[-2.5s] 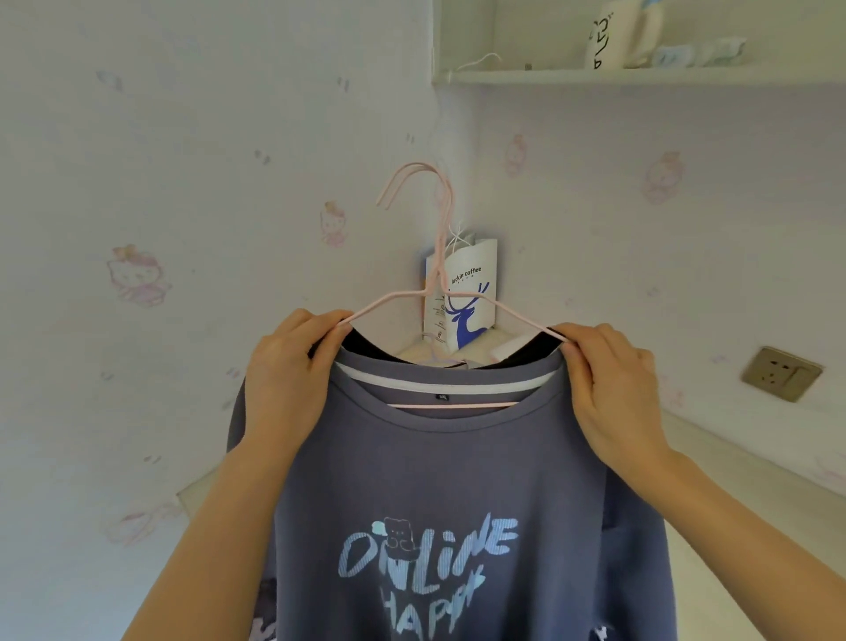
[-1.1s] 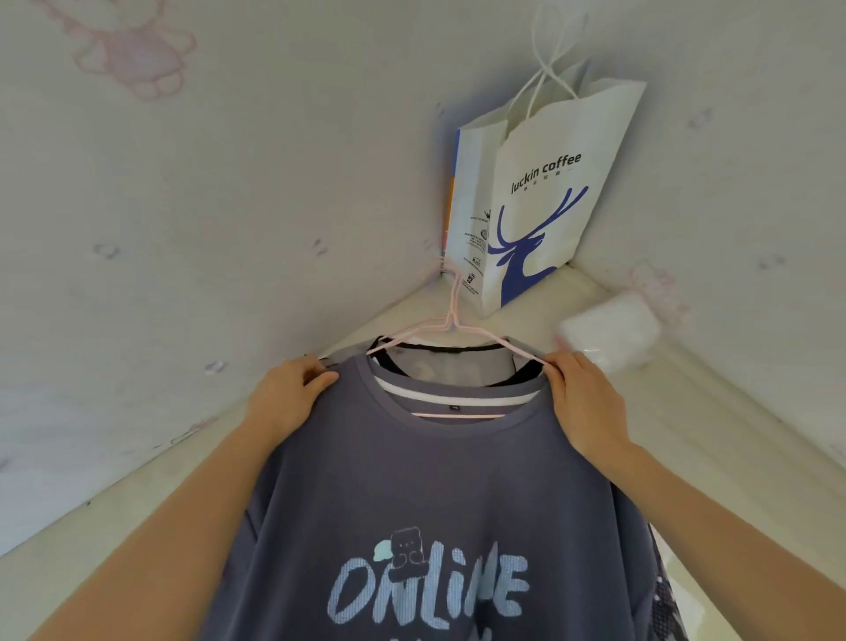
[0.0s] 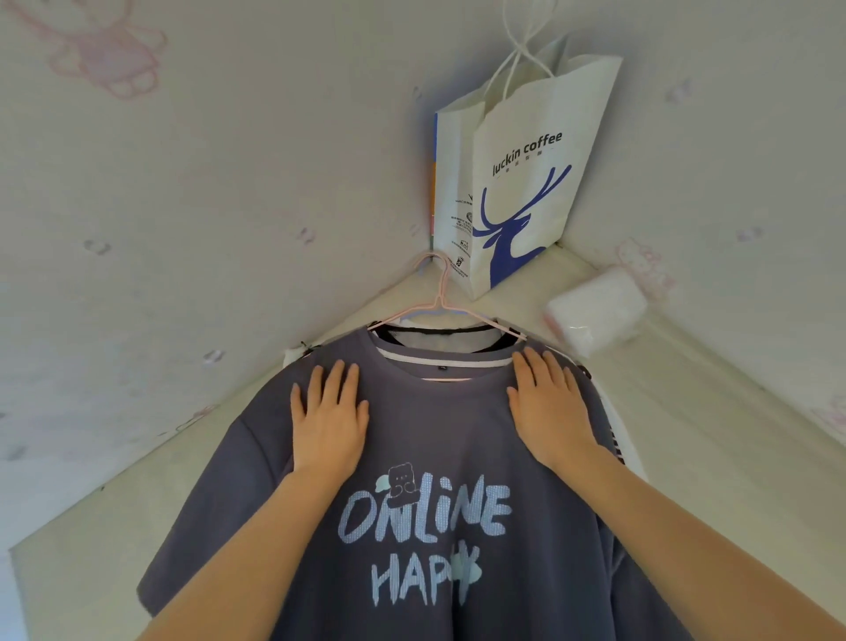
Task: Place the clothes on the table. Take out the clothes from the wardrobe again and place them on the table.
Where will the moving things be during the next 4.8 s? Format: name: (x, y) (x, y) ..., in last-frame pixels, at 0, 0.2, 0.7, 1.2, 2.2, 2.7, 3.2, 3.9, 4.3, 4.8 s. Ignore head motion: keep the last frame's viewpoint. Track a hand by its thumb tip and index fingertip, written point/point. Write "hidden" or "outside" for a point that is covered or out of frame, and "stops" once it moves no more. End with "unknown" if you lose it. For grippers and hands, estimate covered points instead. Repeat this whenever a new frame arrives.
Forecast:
left hand: (360, 404)/(349, 370) (378, 447)/(370, 413) (386, 621)/(389, 562) outside unknown
right hand: (513, 388)/(521, 353) (500, 438)/(511, 396) outside/(509, 606) outside unknown

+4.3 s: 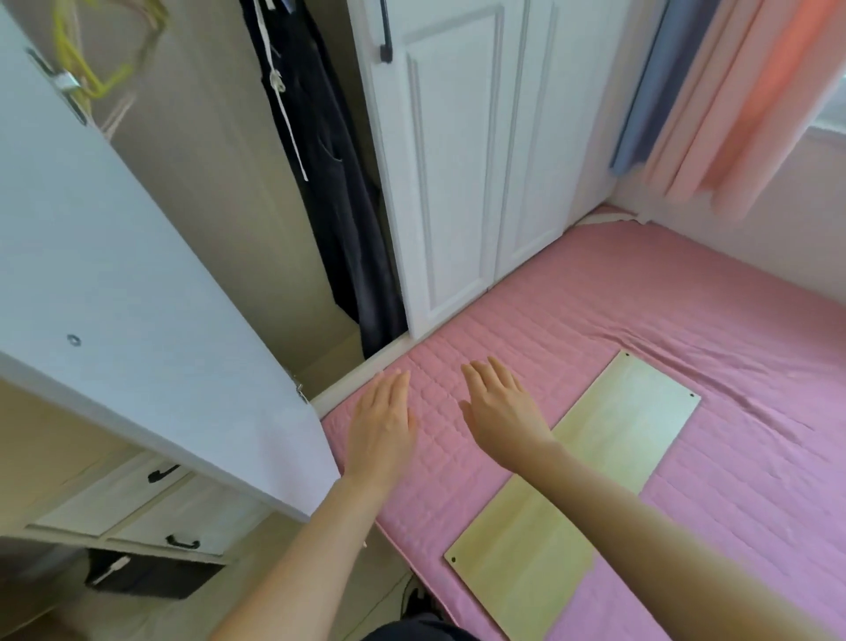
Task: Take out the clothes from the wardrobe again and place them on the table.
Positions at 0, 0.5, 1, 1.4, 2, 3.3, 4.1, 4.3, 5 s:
black drawstring pants on blue hanger: (337, 178) (337, 178) (337, 178) (337, 178) (337, 178) (278, 161) (300, 196) (322, 219) (363, 296)
black top on pink hanger: hidden (340, 120) (340, 120) (340, 120) (340, 120) (347, 169) (357, 198) (374, 213) (431, 260)
left hand: (405, 412)/(402, 376) (371, 281)/(362, 256) (332, 152)/(318, 110) (294, 65)/(292, 10) (287, 37)/(282, 36) outside (239, 18)/(253, 28) (269, 43)/(275, 51) outside
right hand: (466, 411)/(474, 374) (417, 272)/(416, 238) (351, 120)/(355, 105) (325, 66)/(323, 42) (312, 52)/(313, 35) outside (310, 32)/(308, 23) (319, 26)/(322, 39) outside

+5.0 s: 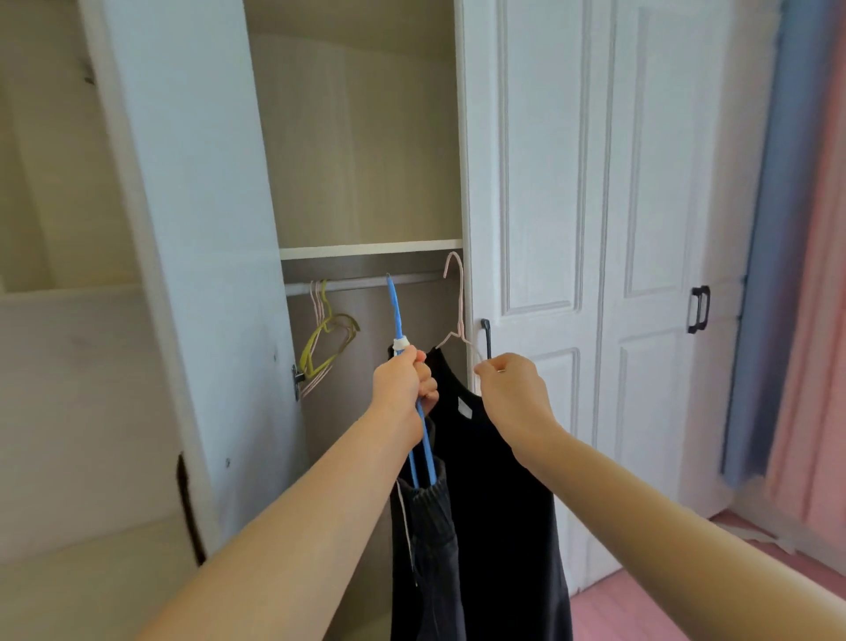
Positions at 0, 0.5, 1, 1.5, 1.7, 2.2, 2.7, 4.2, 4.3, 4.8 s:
black drawstring pants on blue hanger: (430, 568) outside outside outside hidden hidden hidden hidden hidden outside
black top on pink hanger: (502, 542) outside outside hidden hidden hidden hidden hidden hidden hidden
left hand: (415, 353)/(426, 360) (386, 364)/(404, 363) (293, 416)/(352, 422) (192, 538)/(311, 520) outside/(334, 597) unknown
right hand: (493, 366)/(486, 388) (483, 402)/(476, 436) (415, 490)/(375, 499) unknown

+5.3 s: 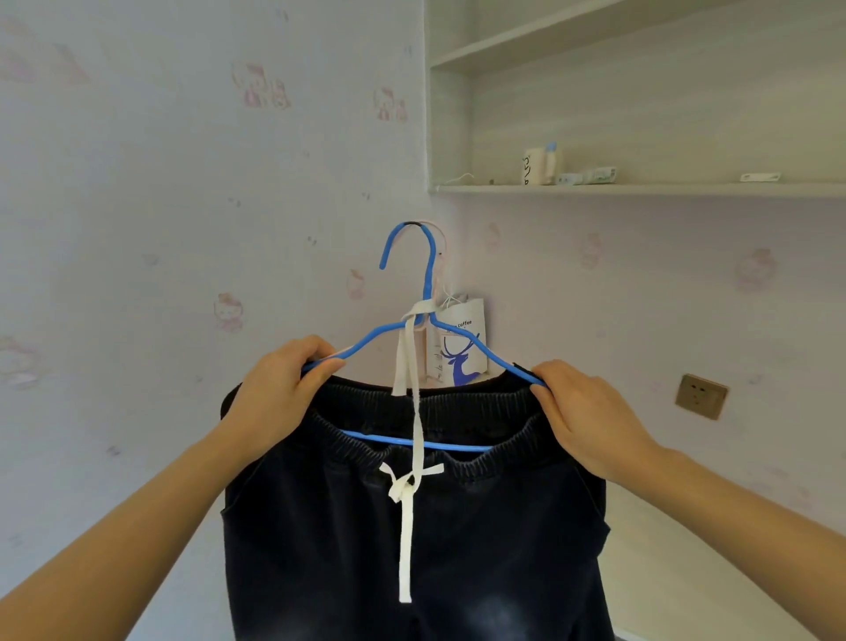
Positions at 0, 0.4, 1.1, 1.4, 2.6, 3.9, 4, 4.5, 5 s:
black drawstring pants on blue hanger: (423, 555) (408, 457) (438, 424) (439, 465) (433, 496) (438, 532) stops
left hand: (339, 357)/(336, 368) (346, 286)/(348, 293) (402, 309)/(399, 318) (403, 352)/(395, 364) (386, 386)/(379, 389) (405, 436)/(399, 421) (409, 450)/(404, 437) (397, 525)/(400, 503) (420, 576)/(433, 546)
right hand: (534, 383)/(530, 383) (498, 294)/(500, 296) (491, 315)/(493, 319) (480, 354)/(484, 362) (472, 384)/(477, 391) (466, 440)/(473, 423) (463, 453)/(471, 435) (450, 519)/(465, 500) (460, 575)/(486, 556)

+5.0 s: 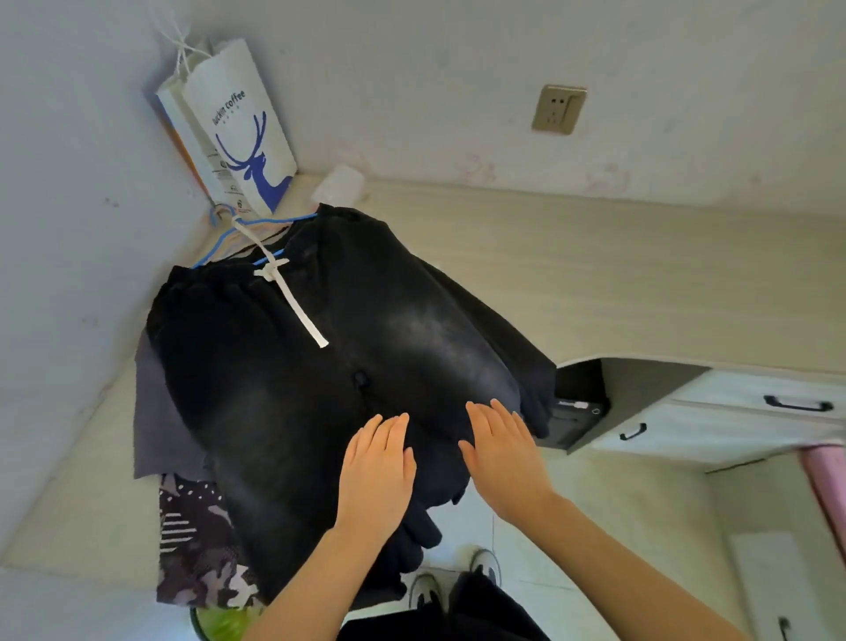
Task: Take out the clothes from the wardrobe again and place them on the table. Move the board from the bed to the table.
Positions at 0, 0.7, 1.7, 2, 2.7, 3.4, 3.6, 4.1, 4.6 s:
left hand: (409, 461)/(404, 424) (702, 615)/(701, 576) outside outside outside outside outside outside outside
right hand: (461, 436)/(470, 397) outside outside outside outside outside outside outside outside

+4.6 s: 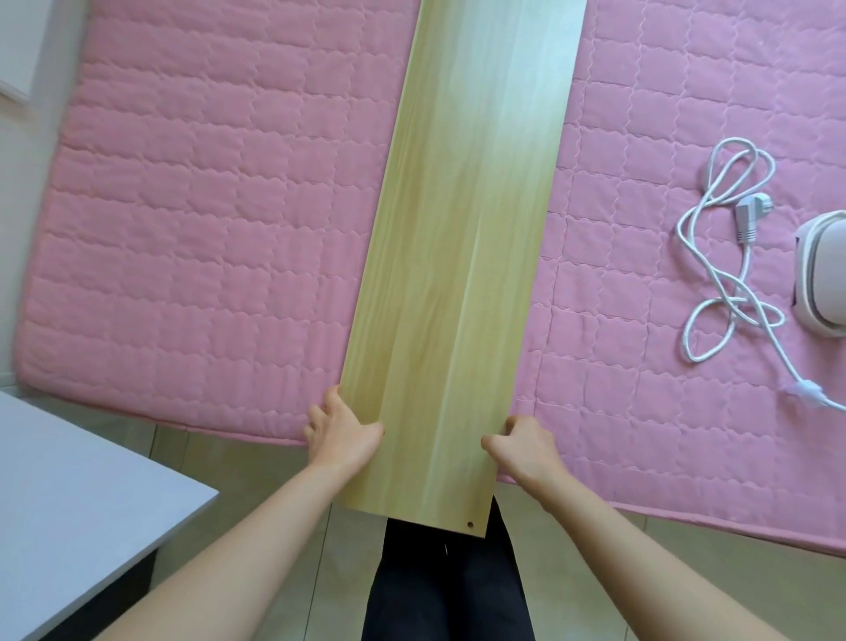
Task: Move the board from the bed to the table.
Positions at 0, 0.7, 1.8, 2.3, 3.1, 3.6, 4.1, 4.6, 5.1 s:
long wooden board: (463, 238) (454, 262) (441, 350) (445, 356) (500, 375) (519, 416) outside outside outside
left hand: (377, 426)/(331, 388) (387, 323)/(347, 297) (379, 331)/(350, 338) (384, 354)/(368, 347) (497, 421)/(481, 394) (533, 503)/(523, 499) outside unknown
right hand: (495, 443)/(505, 446) (507, 341)/(513, 342) (503, 365)/(507, 362) (510, 370)/(503, 364) (552, 329)/(506, 338) (591, 363)/(561, 396) outside unknown

